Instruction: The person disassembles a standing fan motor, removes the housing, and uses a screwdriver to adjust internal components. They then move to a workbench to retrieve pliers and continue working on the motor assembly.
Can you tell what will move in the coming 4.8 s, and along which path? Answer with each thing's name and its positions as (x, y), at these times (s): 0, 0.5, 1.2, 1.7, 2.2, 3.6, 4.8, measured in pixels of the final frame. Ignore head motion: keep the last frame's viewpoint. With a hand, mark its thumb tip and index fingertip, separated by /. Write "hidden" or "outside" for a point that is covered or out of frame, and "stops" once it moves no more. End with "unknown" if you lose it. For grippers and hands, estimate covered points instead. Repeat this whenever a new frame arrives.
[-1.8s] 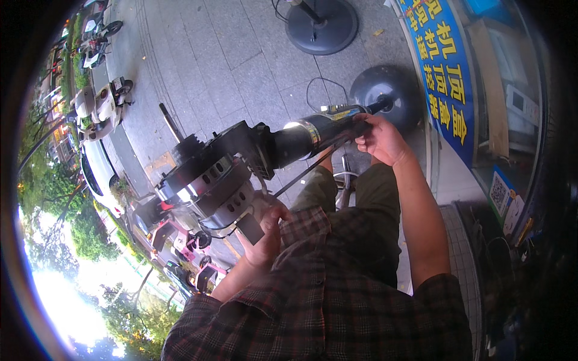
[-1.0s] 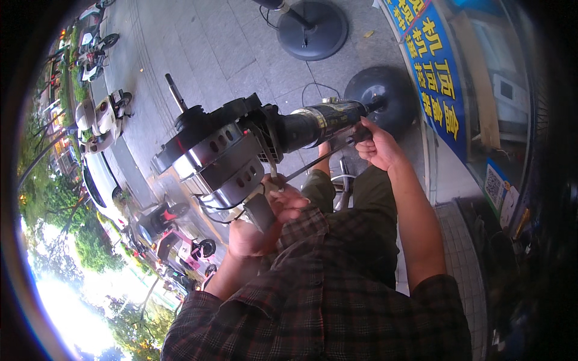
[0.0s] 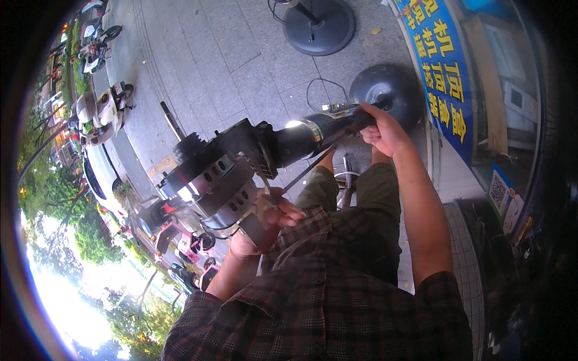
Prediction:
pedestal fan with exposed silver motor and glossy black base: (268, 150) (266, 152) (267, 150) (273, 142) (281, 132) (313, 113) (450, 97)
long screwdriver with black and red handle: (335, 145) (336, 144) (335, 143) (339, 141) (342, 139) (370, 130) (451, 200)
left hand: (272, 218)/(273, 197) (273, 217)/(275, 187) (271, 218)/(277, 183) (271, 213)/(282, 168) (256, 190)/(288, 171) (313, 190)/(327, 169) (393, 113)/(406, 122)
right hand: (366, 104)/(363, 115) (365, 107)/(360, 119) (367, 102)/(358, 112) (370, 105)/(364, 116) (376, 99)/(369, 113) (404, 104)/(396, 103) (481, 141)/(470, 128)

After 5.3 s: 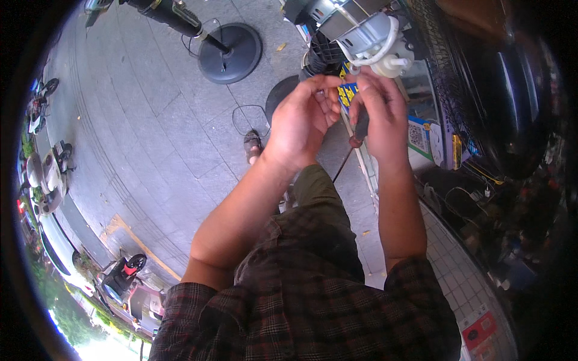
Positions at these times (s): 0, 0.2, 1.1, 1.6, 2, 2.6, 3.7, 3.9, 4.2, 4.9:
pedestal fan with exposed silver motor and glossy black base: (326, 52) (324, 52) (334, 58) (334, 58) (334, 58) (334, 58) (321, 61) (284, 81) (227, 122) (133, 181)
long screwdriver with black and red handle: (354, 144) (358, 148) (349, 186) (352, 186) (377, 194) (385, 200) (358, 197) (367, 204) (361, 176) (328, 174)
left hand: (316, 80)/(342, 83) (317, 169)/(332, 169) (278, 199)/(280, 203) (225, 109)/(229, 113) unknown
right hand: (364, 81)/(353, 76) (370, 77)/(356, 81) (343, 140)/(343, 149) (348, 145)/(347, 152) (384, 153)/(380, 159) (398, 162)/(390, 166) (339, 152)/(338, 160) (349, 158)/(348, 164) (345, 180)/(349, 170) (319, 175)/(320, 167)

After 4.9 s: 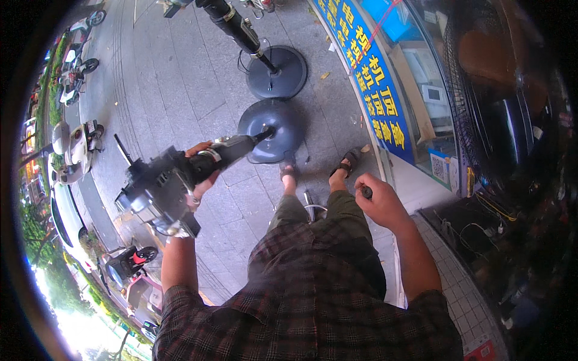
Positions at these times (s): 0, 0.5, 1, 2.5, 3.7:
pedestal fan with exposed silver motor and glossy black base: (197, 167) (154, 183) (155, 191) (269, 103) (269, 103)
pedestal fan with taped column and gray base: (219, 11) (219, 11) (219, 11) (227, 11) (272, 62)
long screwdriver with black and red handle: (366, 192) (329, 184) (293, 167) (324, 124) (368, 161)
left hand: (218, 175)/(208, 145) (178, 182)/(169, 168) (180, 193)/(167, 178) (242, 13)/(239, 10) (266, 88)/(257, 81)
right hand: (358, 192)/(360, 186) (322, 189)/(322, 182) (286, 175)/(289, 165) (329, 112)/(335, 117) (414, 169)/(405, 167)

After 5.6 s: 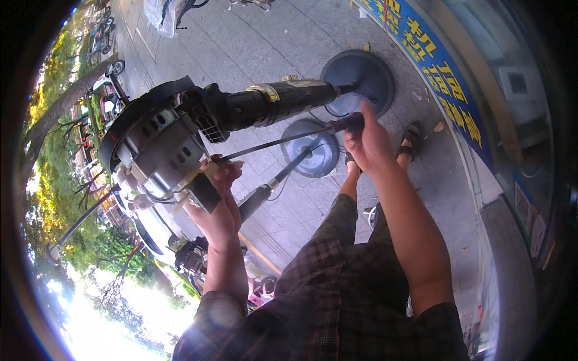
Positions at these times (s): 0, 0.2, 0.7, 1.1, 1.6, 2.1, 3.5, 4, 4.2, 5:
pedestal fan with taped column and gray base: (228, 112) (229, 112) (234, 113) (241, 112) (241, 117) (244, 122) (246, 126) (239, 132) stops
long screwdriver with black and red handle: (318, 131) (302, 133) (294, 140) (300, 138) (300, 138) (302, 142) stops
left hand: (215, 173)/(207, 159) (220, 175)/(212, 162) (227, 178)/(209, 161) (230, 182)/(220, 158) (228, 184)/(226, 159) (235, 188)/(234, 160) (228, 189)/(231, 164) (230, 198)/(236, 171) (232, 195)/(236, 170) (226, 196)/(230, 172)
right hand: (365, 102)/(356, 116) (332, 106)/(330, 124) (315, 118)/(308, 126) (328, 111)/(318, 117) (332, 105)/(322, 116) (328, 111)/(319, 121) (330, 111)/(322, 120) (335, 113)/(321, 121) (333, 116)/(321, 125) (328, 114)/(320, 126)

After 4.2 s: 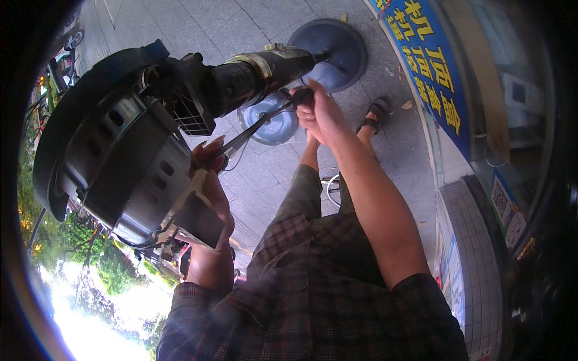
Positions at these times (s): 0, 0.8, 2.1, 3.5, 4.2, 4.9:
left hand: (195, 177)/(198, 143) (188, 178)/(191, 146) (191, 182)/(193, 148) (181, 181)/(185, 147) (194, 182)/(203, 141) (194, 176)/(197, 139)
right hand: (309, 82)/(294, 91) (302, 80)/(292, 93) (314, 73)/(297, 87) (311, 80)/(302, 97) (312, 72)/(302, 93) (307, 80)/(317, 103)

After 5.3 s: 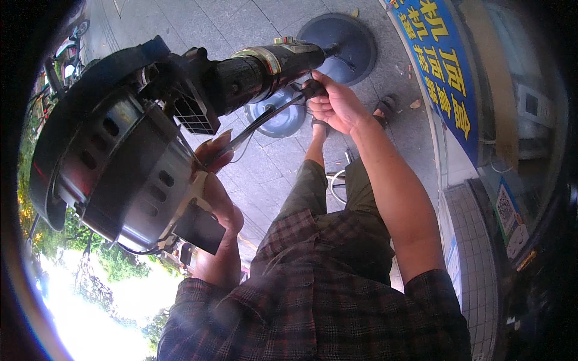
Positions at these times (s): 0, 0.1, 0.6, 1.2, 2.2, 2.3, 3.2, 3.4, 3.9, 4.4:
long screwdriver with black and red handle: (282, 107) (284, 106) (284, 105) (284, 109) (291, 102) (290, 103) (293, 101) (293, 100) (289, 103) (290, 106)
left hand: (200, 189)/(205, 136) (200, 190)/(208, 135) (198, 183)/(213, 139) (190, 170)/(199, 143) (199, 176)/(211, 145) (195, 172)/(207, 143) (197, 176)/(200, 142) (193, 175)/(196, 142) (194, 180)/(199, 141) (198, 184)/(201, 141)
right hand: (317, 72)/(310, 89) (319, 69)/(320, 89) (318, 69)/(314, 84) (322, 69)/(313, 83) (331, 59)/(323, 74) (330, 60)/(323, 76) (330, 69)/(322, 83) (335, 63)/(324, 76) (326, 63)/(319, 82) (325, 71)/(322, 89)

